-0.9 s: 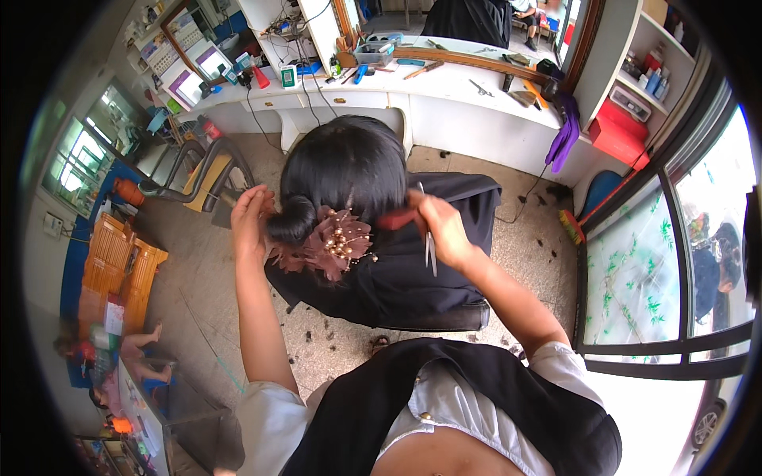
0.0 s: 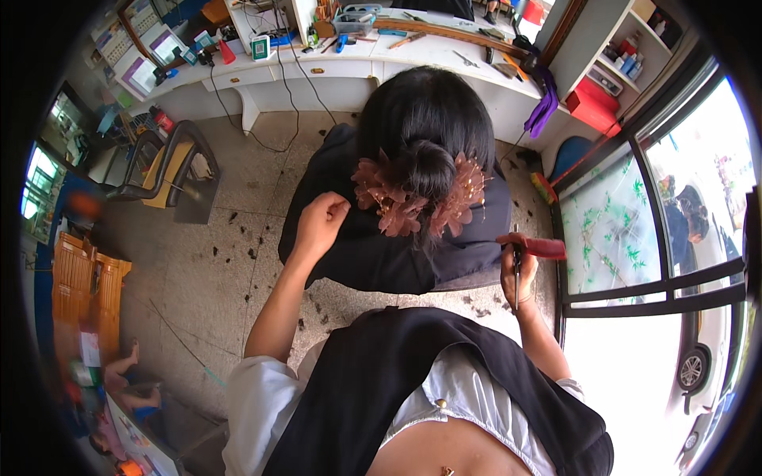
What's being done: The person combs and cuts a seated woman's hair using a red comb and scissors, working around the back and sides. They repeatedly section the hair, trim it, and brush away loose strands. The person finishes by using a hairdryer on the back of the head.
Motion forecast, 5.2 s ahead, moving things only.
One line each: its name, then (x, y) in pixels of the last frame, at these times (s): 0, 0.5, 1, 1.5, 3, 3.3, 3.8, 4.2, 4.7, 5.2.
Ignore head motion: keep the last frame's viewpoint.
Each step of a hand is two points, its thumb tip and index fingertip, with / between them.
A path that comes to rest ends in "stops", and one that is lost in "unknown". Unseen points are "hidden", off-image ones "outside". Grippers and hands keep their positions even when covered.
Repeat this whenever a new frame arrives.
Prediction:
red comb: (539, 248) (431, 271) (424, 247) (442, 269) (553, 195) (540, 153) (484, 87) (455, 60) (478, 55) (478, 55)
silver haircutting scissors: (517, 271) (456, 277) (458, 268) (460, 278) (546, 214) (546, 188) (461, 79) (447, 63) (469, 56) (469, 56)
black hairdryer: (530, 62) (530, 62) (530, 62) (530, 62) (530, 62) (530, 62) (530, 62) (530, 62) (530, 64) (595, 46)
left hand: (351, 202)/(349, 202) (400, 229)/(404, 188) (400, 207)/(414, 188) (430, 246)/(433, 230) (544, 215)/(550, 226) (538, 159)/(544, 167) (464, 81)/(464, 82) (455, 71)/(446, 67) (483, 73)/(483, 60) (531, 89)/(532, 79)
right hand: (507, 243)/(505, 234) (452, 254)/(449, 243) (449, 245)/(446, 229) (447, 249)/(444, 229) (553, 246)/(557, 230) (597, 228)/(597, 218) (575, 146)/(573, 140) (543, 92)/(540, 86) (525, 84)/(527, 87) (586, 68)/(586, 65)

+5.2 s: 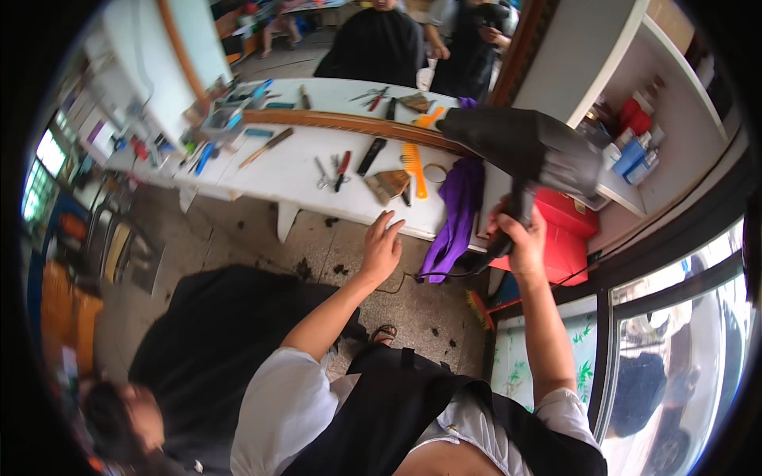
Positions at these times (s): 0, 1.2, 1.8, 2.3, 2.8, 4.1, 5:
black hairdryer: (530, 152) outside outside outside outside outside outside
black barber cape: (226, 339) (230, 425) (256, 401) (238, 420) (253, 410) (258, 396) (266, 380)
left hand: (395, 241)/(399, 223) (191, 472)/(189, 467) (118, 376)/(117, 372) (187, 458)/(177, 450) (211, 433)/(204, 431) (258, 453)/(253, 449) (235, 414)/(234, 419)
right hand: (497, 216)/(502, 203) outside outside outside outside outside outside

